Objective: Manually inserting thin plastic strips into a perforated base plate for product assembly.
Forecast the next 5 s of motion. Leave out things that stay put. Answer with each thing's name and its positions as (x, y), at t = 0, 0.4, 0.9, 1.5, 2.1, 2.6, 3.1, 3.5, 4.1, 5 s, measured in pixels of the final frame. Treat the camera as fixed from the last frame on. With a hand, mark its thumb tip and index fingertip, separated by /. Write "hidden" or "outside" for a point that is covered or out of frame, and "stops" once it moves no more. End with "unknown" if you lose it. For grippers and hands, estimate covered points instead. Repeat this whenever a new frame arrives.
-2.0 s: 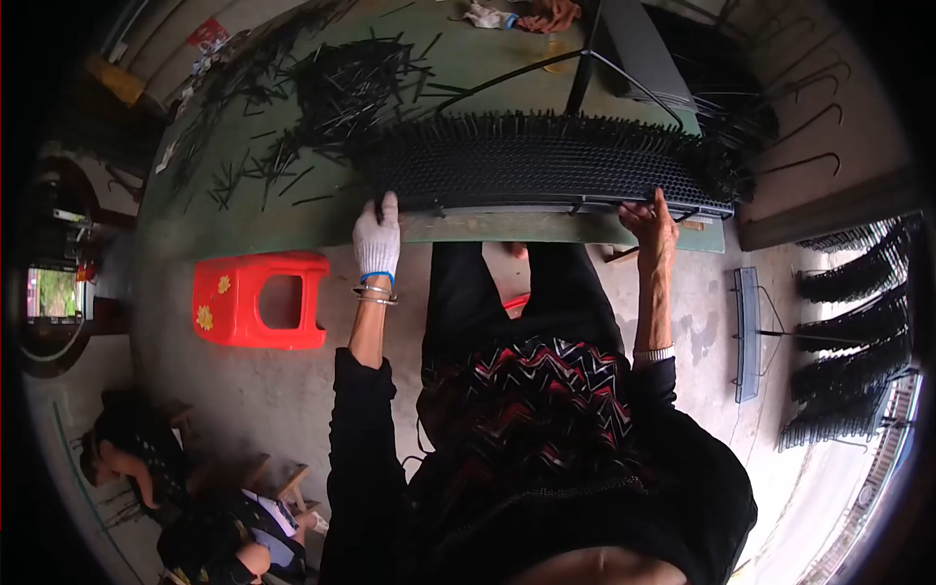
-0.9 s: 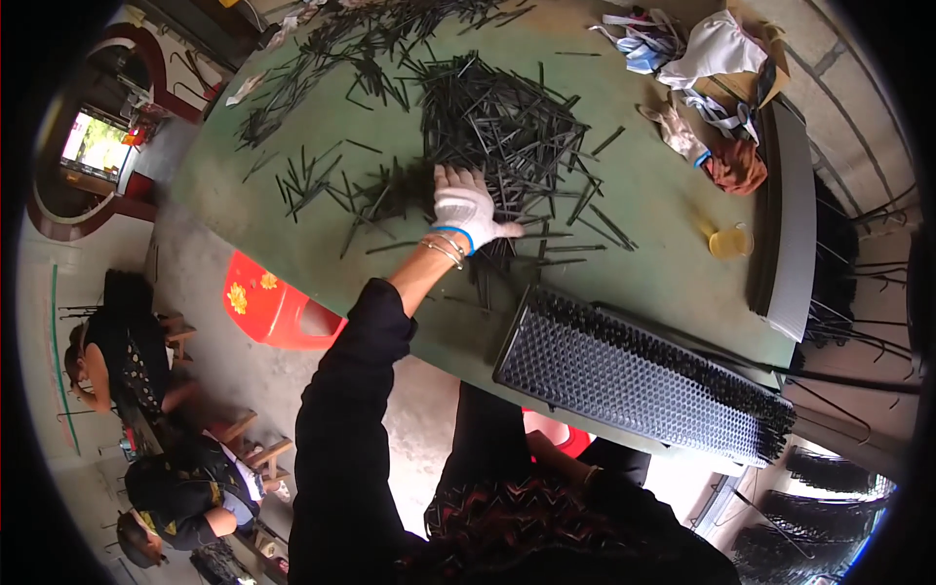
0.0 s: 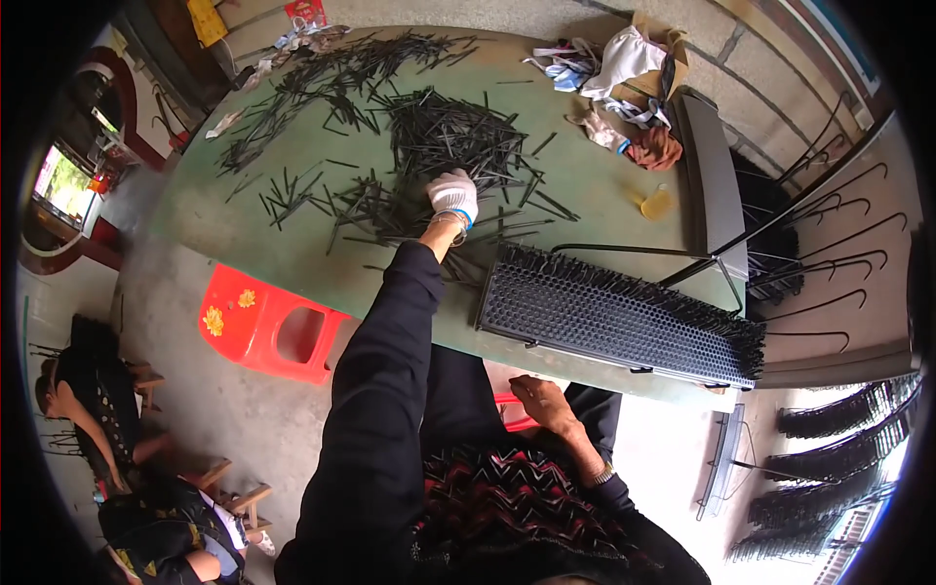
bundle of thin black plastic strips: (450, 170) (437, 145) (430, 141) (453, 169) (467, 178) (453, 191) (455, 209) (451, 192) (439, 214) (424, 217)
left hand: (461, 191)/(452, 180) (447, 165)/(430, 157) (422, 118)/(432, 124) (439, 142)/(445, 145) (447, 146)/(455, 154) (444, 165)/(454, 164) (444, 180)/(453, 179) (459, 209)/(452, 208) (455, 233)/(430, 213) (444, 230)/(431, 217)
right hand: (514, 389)/(512, 384) (507, 339)/(496, 324) (462, 294)/(427, 288) (450, 191)/(463, 152) (487, 196)/(510, 201) (510, 154)/(521, 177) (471, 201)/(479, 182) (412, 202)/(456, 172) (413, 212)/(425, 201) (465, 203)/(468, 195)

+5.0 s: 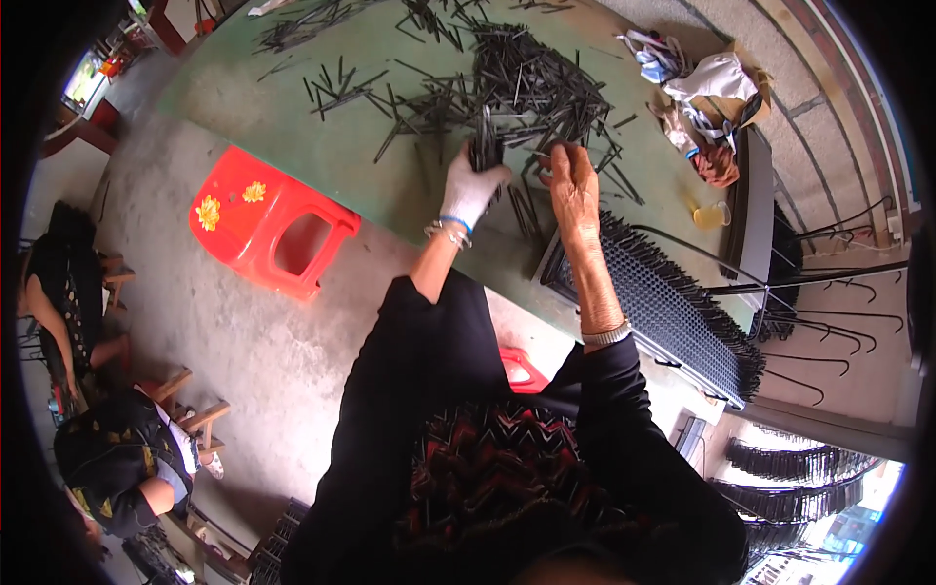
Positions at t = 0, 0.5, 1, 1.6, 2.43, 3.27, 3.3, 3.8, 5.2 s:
bundle of thin black plastic strips: (486, 149) (449, 155) (486, 172) (521, 244) (568, 318) (569, 321) (568, 323) (582, 331) (580, 331)
left hand: (505, 170)/(491, 151) (467, 142)/(464, 139) (504, 181)/(491, 165) (541, 244)/(542, 255) (584, 331)/(583, 331) (588, 333)/(587, 341) (588, 334)/(587, 341) (597, 345)/(593, 345) (597, 346)/(589, 339)
right hand: (552, 150)/(549, 142) (493, 231)/(491, 218) (662, 189)/(665, 178) (618, 211)/(623, 208) (598, 263)/(593, 263) (627, 215)/(634, 219) (627, 215)/(633, 220) (605, 212)/(615, 209) (608, 265)/(609, 254)

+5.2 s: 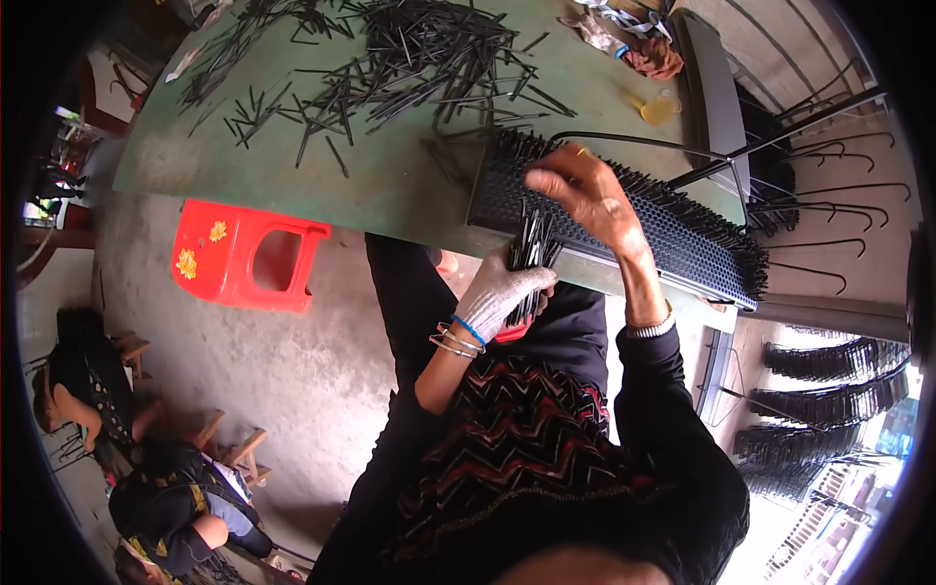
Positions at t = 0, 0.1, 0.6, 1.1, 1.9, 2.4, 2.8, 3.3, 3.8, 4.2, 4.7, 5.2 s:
bundle of thin black plastic strips: (529, 260) (536, 261) (529, 259) (529, 263) (522, 257) (524, 250) stops
thin black plastic strip: hidden hidden hidden hidden hidden hidden (542, 225) (565, 199) (575, 164) hidden hidden hidden
left hand: (551, 271)/(543, 267) (554, 273)/(550, 272) (552, 265)/(548, 265) (550, 268)/(550, 268) (545, 261)/(549, 261) (541, 247)/(549, 250) (542, 244)/(549, 243) (529, 239)/(544, 241) (528, 238)/(536, 243) (527, 235)/(536, 237) (537, 238)/(545, 238) (539, 239)/(548, 237)
right hand: (533, 183)/(535, 172) (528, 205)/(531, 196) (563, 124)/(570, 124) (540, 136)/(543, 131) (592, 132)/(594, 131) (547, 153)/(551, 133) (549, 220)/(550, 216) (596, 174)/(593, 169) (582, 149)/(587, 144) (562, 150)/(562, 138) (540, 218)/(539, 215) (559, 211)/(555, 206)

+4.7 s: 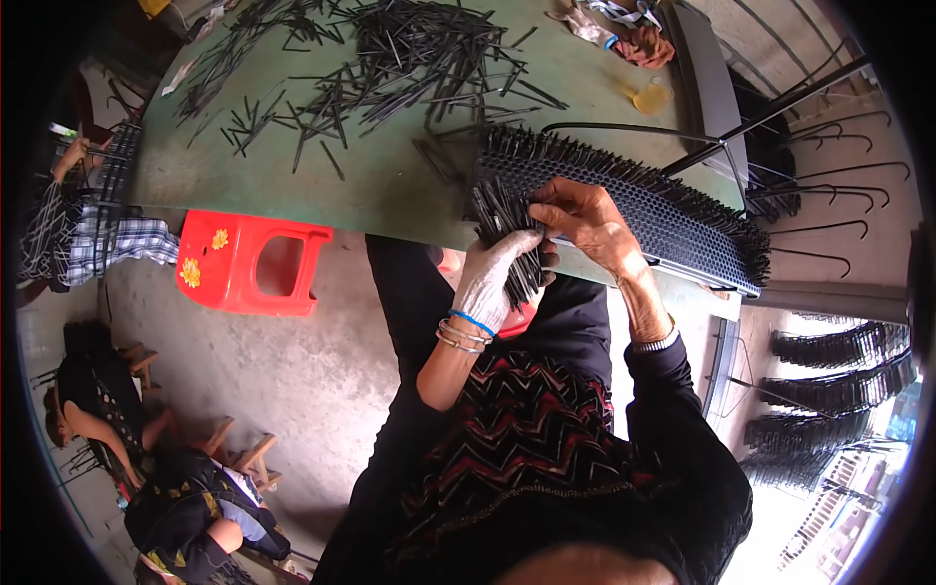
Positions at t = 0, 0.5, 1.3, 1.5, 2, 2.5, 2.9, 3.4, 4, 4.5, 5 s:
bundle of thin black plastic strips: (512, 238) (515, 239) (516, 246) (517, 245) (519, 245) (528, 247) (529, 239) (523, 236) (534, 251) stops
thin black plastic strip: hidden (547, 229) (577, 161) hidden hidden hidden hidden hidden hidden hidden hidden
left hand: (531, 231)/(539, 230) (533, 232)/(542, 229) (531, 236)/(540, 237) (531, 233)/(540, 235) (535, 232)/(541, 233) (547, 238)/(557, 235) (554, 236)/(561, 242) (545, 227)/(554, 236) (555, 243)/(561, 247) (535, 242)/(548, 247) (547, 246)/(555, 255)
right hand: (532, 211)/(532, 208) (552, 203)/(548, 199) (584, 148)/(584, 143) (573, 143)/(573, 134) (559, 144)/(561, 130) (555, 214)/(545, 203) (558, 220)/(560, 206) (557, 210)/(552, 193) (581, 212)/(581, 213) (614, 149)/(612, 142) (604, 145)/(604, 141)

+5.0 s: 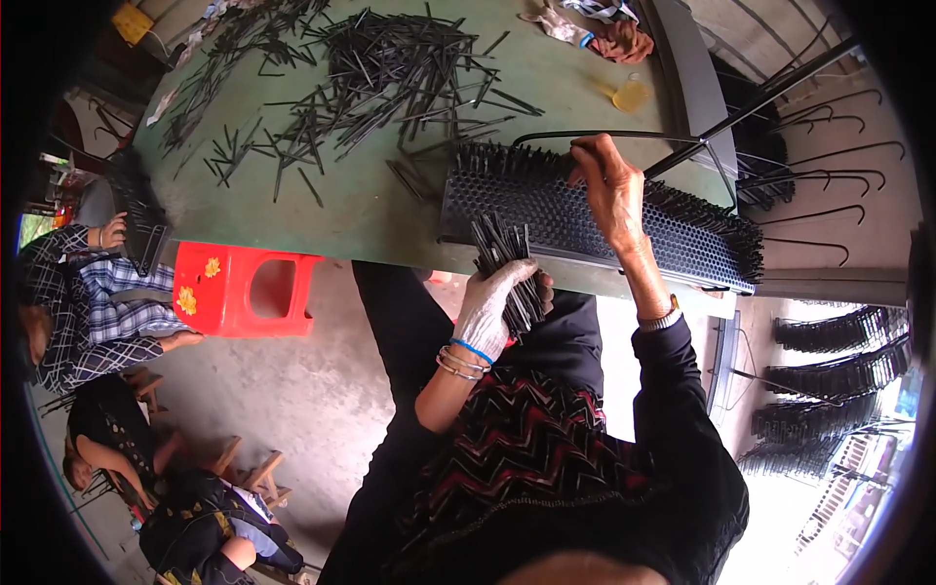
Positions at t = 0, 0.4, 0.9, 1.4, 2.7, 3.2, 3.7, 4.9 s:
bundle of thin black plastic strips: (510, 271) (512, 275) (518, 271) (521, 267) (527, 269) (528, 266) (532, 272) (548, 282)
thin black plastic strip: hidden hidden (559, 236) (564, 180) hidden hidden hidden hidden
left hand: (527, 262)/(536, 270) (530, 264)/(538, 269) (537, 259)/(544, 259) (538, 259)/(546, 262) (545, 261)/(553, 261) (546, 257)/(552, 265) (551, 264)/(557, 269) (569, 279)/(575, 280)
right hand: (580, 153)/(579, 148) (547, 175)/(550, 155) (576, 205)/(575, 200) (567, 176)/(571, 167) (606, 159)/(609, 154) (587, 171)/(587, 157) (583, 211)/(590, 188) (577, 248)/(580, 240)

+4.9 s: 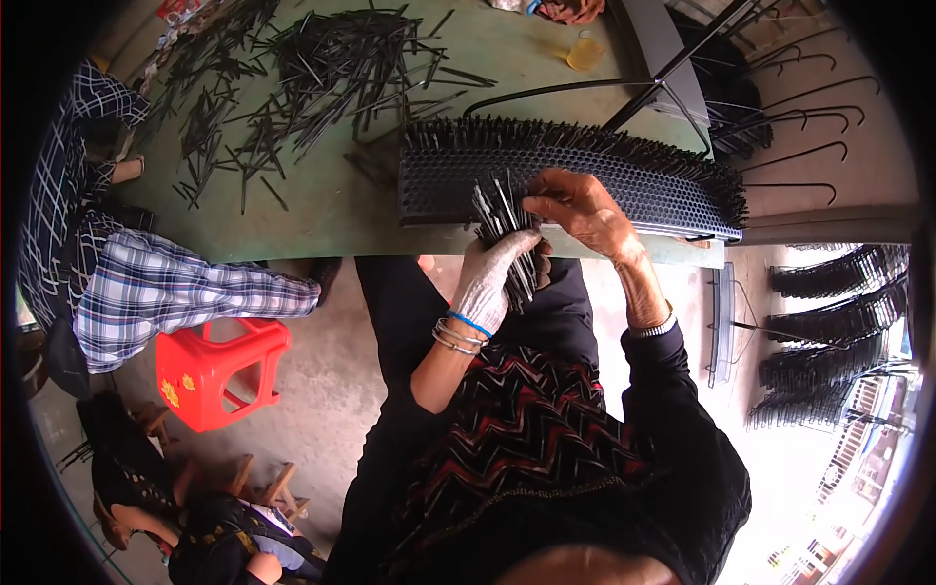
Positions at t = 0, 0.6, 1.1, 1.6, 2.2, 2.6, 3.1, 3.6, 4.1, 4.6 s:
bundle of thin black plastic strips: (507, 238) (517, 238) (487, 230) (516, 240) stops
thin black plastic strip: hidden (546, 224) (566, 187) (580, 141) hidden hidden hidden hidden hidden hidden
thin black plastic strip: hidden hidden hidden hidden hidden hidden (537, 207) (594, 145) (587, 134) hidden
left hand: (528, 232)/(536, 233) (533, 230)/(544, 232) (499, 206)/(511, 206) (531, 228)/(540, 228) (531, 224)/(538, 225) (533, 220)/(542, 221) (534, 218)/(541, 219) (528, 213)/(536, 215) (532, 215)/(540, 219) (536, 219)/(546, 222)
right hand: (530, 198)/(533, 192) (550, 202)/(547, 197) (590, 161)/(584, 161) (582, 126)/(585, 118) (563, 133)/(570, 117) (542, 198)/(537, 194) (543, 188)/(538, 186) (610, 125)/(606, 123) (595, 121)/(595, 115) (578, 146)/(584, 126)

